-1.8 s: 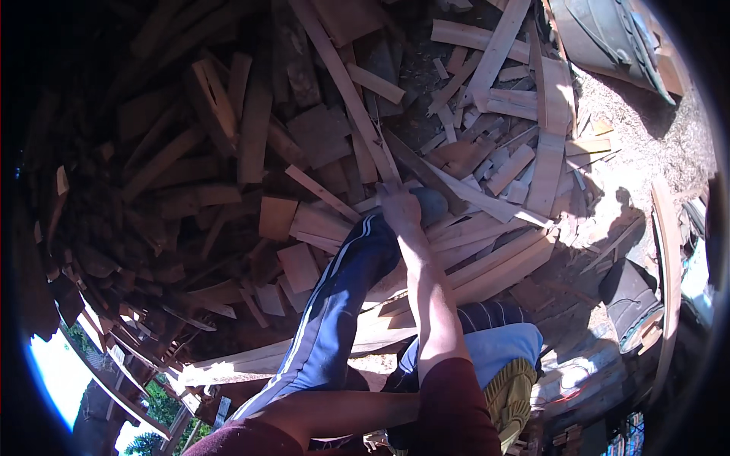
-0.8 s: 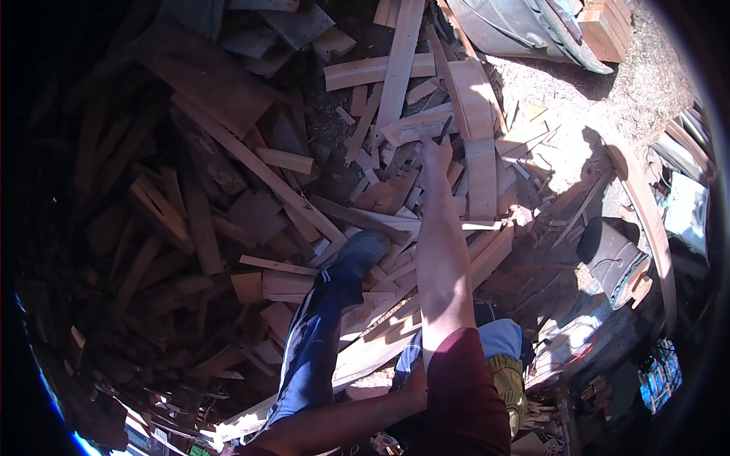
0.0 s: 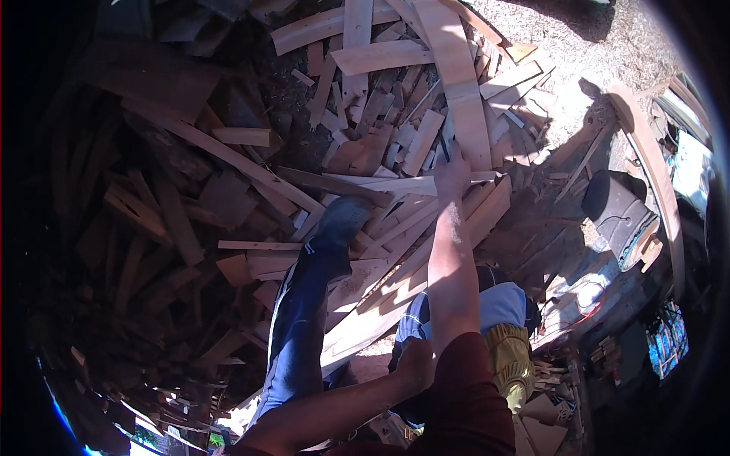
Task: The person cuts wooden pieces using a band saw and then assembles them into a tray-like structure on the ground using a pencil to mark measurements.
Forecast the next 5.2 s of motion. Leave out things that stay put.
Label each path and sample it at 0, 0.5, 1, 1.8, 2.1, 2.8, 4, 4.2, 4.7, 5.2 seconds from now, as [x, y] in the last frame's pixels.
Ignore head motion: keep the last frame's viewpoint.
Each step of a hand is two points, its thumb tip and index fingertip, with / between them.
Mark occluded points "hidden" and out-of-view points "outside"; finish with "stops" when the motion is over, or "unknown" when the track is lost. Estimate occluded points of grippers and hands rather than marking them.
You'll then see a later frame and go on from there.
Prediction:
dark marking pen: [445, 150] [493, 185] [366, 455] [296, 440] [341, 455] [419, 426] [439, 362] [452, 367] [433, 388] [416, 394]
long wide wooden plank: [459, 80] [455, 91] [356, 419] stops
tapered wooden leg with red mark: hidden hidden hidden [449, 380] [449, 380] [449, 380] [444, 370] [444, 372] [438, 394] [436, 402]
small wooden block: hidden hidden hidden [410, 442] [407, 430] [402, 376] [406, 372] stops
left hand: [429, 363]/[425, 362] [400, 367]/[397, 361] [333, 392]/[336, 381] [408, 443]/[417, 440] [403, 433]/[409, 427] [402, 379]/[406, 372] [405, 373]/[413, 369] [404, 375]/[414, 371] [402, 379]/[411, 372] [402, 378]/[409, 376]
right hand: [438, 153]/[453, 141] [469, 187]/[476, 174] outside/[362, 452] [306, 439]/[309, 433] outside/[349, 453] [415, 427]/[421, 426] [435, 366]/[444, 364] [443, 369]/[445, 367] [423, 389]/[427, 384] [411, 393]/[419, 391]

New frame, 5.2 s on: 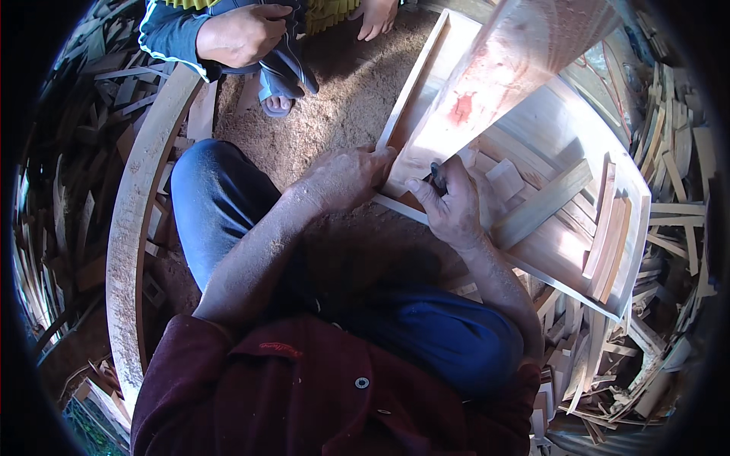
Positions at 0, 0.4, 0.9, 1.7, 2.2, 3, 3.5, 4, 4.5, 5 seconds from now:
dark marking pen: [437, 177] [496, 150] [490, 150] [449, 161] [396, 166] [403, 179] [429, 179] [433, 161] [429, 165] [496, 166]
tapered wooden leg with red mark: [473, 91] [519, 106] [510, 103] [453, 106] [337, 84] [362, 90] [402, 87] [420, 82] [384, 71] [378, 59]
small wooden block: [384, 166] [393, 154] [391, 158] hidden hidden hidden [378, 142] [389, 129] [415, 125] [415, 125]
small square wood piece: [504, 180] [504, 180] [504, 180] [504, 180] [504, 180] [504, 180] [504, 180] [504, 180] [504, 180] [487, 172]
left hand: [377, 184]/[382, 162] [390, 174]/[389, 140] [387, 173]/[388, 155] [383, 161]/[375, 147] [377, 200]/[388, 173] [377, 192]/[392, 168] [380, 170]/[395, 146] [387, 164]/[397, 122] [416, 177]/[410, 140] [407, 166]/[394, 127]
right hand: [411, 180]/[428, 154] [459, 156]/[476, 141] [457, 155]/[474, 142] [426, 173]/[444, 148] [382, 180]/[399, 159] [384, 199]/[400, 177] [406, 194]/[422, 173] [409, 179]/[431, 172] [423, 192]/[444, 169] [476, 181]/[492, 156]

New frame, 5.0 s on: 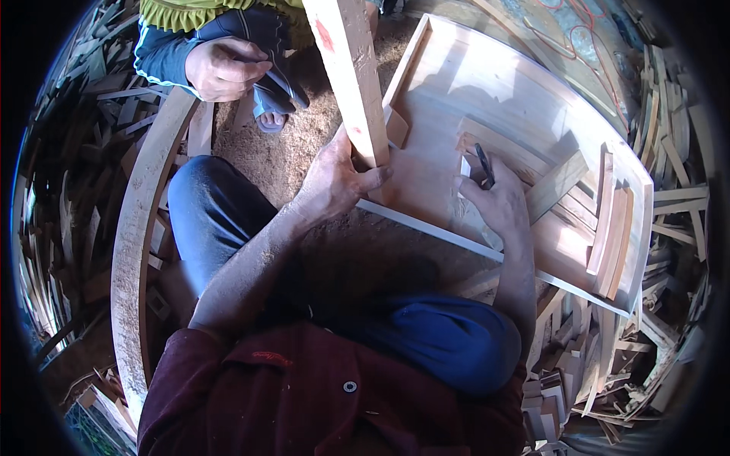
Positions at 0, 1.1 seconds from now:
dark marking pen: [484, 164] [558, 153]
tapered wooden leg with red mark: [351, 68] [497, 153]
left hand: [390, 170]/[376, 133] [513, 164]/[536, 145]
right hand: [463, 181]/[479, 155] [536, 172]/[535, 177]

